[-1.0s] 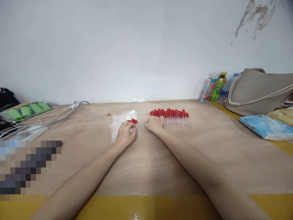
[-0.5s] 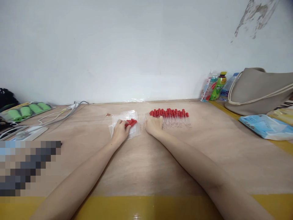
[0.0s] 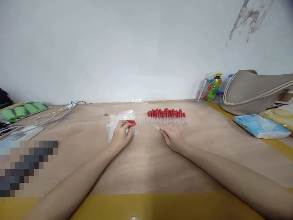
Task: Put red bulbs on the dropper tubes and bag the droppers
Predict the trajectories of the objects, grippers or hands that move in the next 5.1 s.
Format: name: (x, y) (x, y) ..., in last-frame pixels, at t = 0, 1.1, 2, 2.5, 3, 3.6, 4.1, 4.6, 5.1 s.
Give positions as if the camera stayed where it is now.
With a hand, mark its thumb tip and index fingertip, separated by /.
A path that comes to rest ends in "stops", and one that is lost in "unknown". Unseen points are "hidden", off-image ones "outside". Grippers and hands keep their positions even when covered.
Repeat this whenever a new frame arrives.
red rubber bulb: (130, 125) (148, 136) (148, 145) (148, 144) (150, 119) (144, 115) stops
clear glass dropper tube: (159, 128) (157, 138) (158, 144) (156, 143) (154, 123) (146, 121) stops
red rubber bulb: hidden hidden hidden hidden hidden hidden (128, 126) (131, 127) (146, 138)
clear glass dropper tube: hidden hidden hidden hidden hidden hidden hidden (145, 125) (160, 134)
left hand: (132, 127)/(133, 126) (150, 138)/(151, 138) (152, 146)/(153, 146) (152, 145)/(153, 144) (132, 128)/(132, 125) (129, 127)/(129, 127) (128, 128)/(130, 123) (131, 129)/(134, 127) (146, 140)/(150, 138)
right hand: (163, 132)/(159, 130) (161, 140)/(158, 139) (158, 142)/(157, 144) (155, 142)/(156, 146) (153, 124)/(156, 130) (146, 119)/(149, 120) (145, 121)/(146, 121) (147, 123)/(148, 124) (165, 136)/(166, 136)

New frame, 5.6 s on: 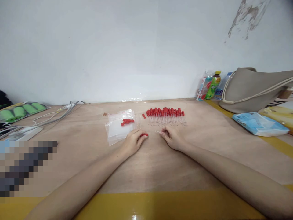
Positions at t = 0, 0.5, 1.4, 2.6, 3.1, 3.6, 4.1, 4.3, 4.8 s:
red rubber bulb: (144, 135) (147, 136) (148, 140) (152, 124) (148, 114) (148, 112) (148, 112) (148, 112) hidden
clear glass dropper tube: (159, 133) (156, 137) (157, 139) (159, 127) hidden hidden hidden hidden hidden
red rubber bulb: hidden hidden hidden (123, 124) (123, 124) (123, 124) (121, 124) (121, 123) (144, 139)
clear glass dropper tube: hidden hidden hidden hidden (140, 123) (140, 123) (140, 122) (140, 122) (160, 136)
left hand: (147, 136)/(148, 136) (149, 137)/(150, 137) (151, 141)/(151, 139) (146, 139)/(146, 132) (146, 139)/(146, 139) (142, 135)/(142, 135) (123, 124)/(122, 124) (124, 124)/(123, 124) (142, 141)/(144, 139)
right hand: (161, 133)/(162, 135) (157, 138)/(158, 139) (159, 139)/(158, 138) (161, 128)/(162, 133) (147, 118)/(149, 122) (143, 117)/(147, 120) (141, 123)/(144, 125) (142, 123)/(143, 126) (164, 137)/(167, 138)

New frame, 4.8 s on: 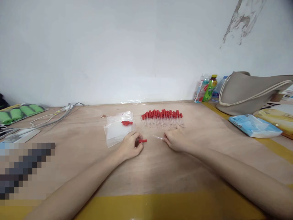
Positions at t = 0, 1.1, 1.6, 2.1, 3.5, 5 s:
clear glass dropper tube: (159, 137) (153, 139) (154, 142) (152, 141) hidden hidden
left hand: (140, 143)/(143, 141) (147, 139)/(148, 140) (149, 145)/(150, 145) (147, 143)/(146, 138) (143, 140)/(142, 140) (147, 140)/(144, 137)
right hand: (162, 139)/(165, 140) (156, 139)/(156, 142) (157, 141)/(157, 143) (155, 141)/(153, 143) (144, 125)/(145, 127) (162, 138)/(156, 136)

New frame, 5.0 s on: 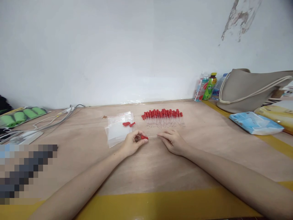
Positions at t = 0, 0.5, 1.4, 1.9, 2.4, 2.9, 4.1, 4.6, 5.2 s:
red rubber bulb: (144, 137) (145, 136) (145, 142) (147, 144) (148, 126) (144, 117) hidden hidden hidden
clear glass dropper tube: (154, 136) (154, 136) (155, 141) (155, 142) (156, 130) hidden hidden hidden hidden
red rubber bulb: (132, 125) (132, 125) (132, 125) (132, 125) (132, 125) (132, 125) (143, 138) (147, 140) (147, 139)
left hand: (148, 139)/(145, 137) (148, 139)/(145, 135) (150, 143)/(151, 143) (150, 145)/(152, 143) (141, 137)/(140, 126) (139, 135)/(135, 124) (141, 138)/(143, 137) (147, 140)/(147, 135) (147, 141)/(151, 136)
right hand: (163, 137)/(157, 135) (161, 137)/(157, 136) (160, 140)/(157, 141) (157, 141)/(157, 143) (158, 130)/(156, 130) (144, 119)/(145, 121) (160, 143)/(159, 137) (158, 140)/(155, 140) (162, 138)/(158, 138)

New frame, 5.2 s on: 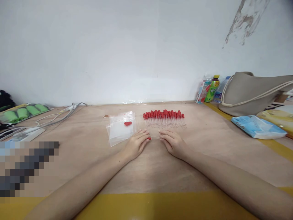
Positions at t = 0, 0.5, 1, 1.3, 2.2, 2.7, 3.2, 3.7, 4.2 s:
red rubber bulb: (148, 139) (148, 138) (149, 142) (149, 143) (148, 142) (149, 144) (151, 129) (142, 116) (142, 118)
clear glass dropper tube: (156, 138) (155, 139) (156, 142) (156, 142) (156, 143) (156, 144) (158, 132) hidden hidden
left hand: (148, 141)/(152, 137) (148, 140)/(151, 138) (150, 144)/(153, 141) (151, 145)/(154, 142) (151, 145)/(152, 141) (153, 146)/(154, 144) (137, 135)/(136, 128) (127, 129)/(130, 123) (132, 129)/(134, 124)
right hand: (163, 139)/(159, 139) (163, 141)/(157, 141) (161, 143)/(156, 141) (162, 141)/(156, 142) (159, 142)/(155, 141) (157, 143)/(154, 144) (158, 132)/(156, 133) (142, 120)/(144, 121) (142, 124)/(143, 124)

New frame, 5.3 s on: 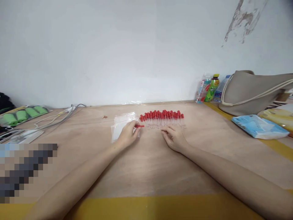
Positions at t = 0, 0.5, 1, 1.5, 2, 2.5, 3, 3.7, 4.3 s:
red rubber bulb: (141, 126) (146, 135) (145, 138) (146, 143) (147, 145) (151, 123) (141, 119) stops
clear glass dropper tube: (160, 130) (155, 135) (155, 139) (155, 142) (155, 143) (157, 128) hidden hidden hidden
red rubber bulb: hidden (131, 124) (131, 124) (131, 124) (131, 124) (131, 124) (132, 124) (131, 124) (147, 137)
clear glass dropper tube: hidden (138, 126) (138, 126) (138, 126) (138, 126) (138, 126) (138, 126) (140, 127) (157, 136)
left hand: (139, 128)/(140, 126) (146, 136)/(150, 134) (148, 140)/(149, 138) (150, 144)/(151, 144) (151, 145)/(151, 145) (134, 128)/(136, 124) (133, 129)/(135, 126) (131, 126)/(133, 126) (150, 138)/(151, 137)
right hand: (164, 133)/(160, 132) (159, 137)/(157, 137) (158, 141)/(156, 141) (158, 142)/(157, 143) (156, 142)/(157, 145) (157, 129)/(157, 132) (144, 119)/(147, 123) (142, 129)/(143, 130) (161, 137)/(158, 136)

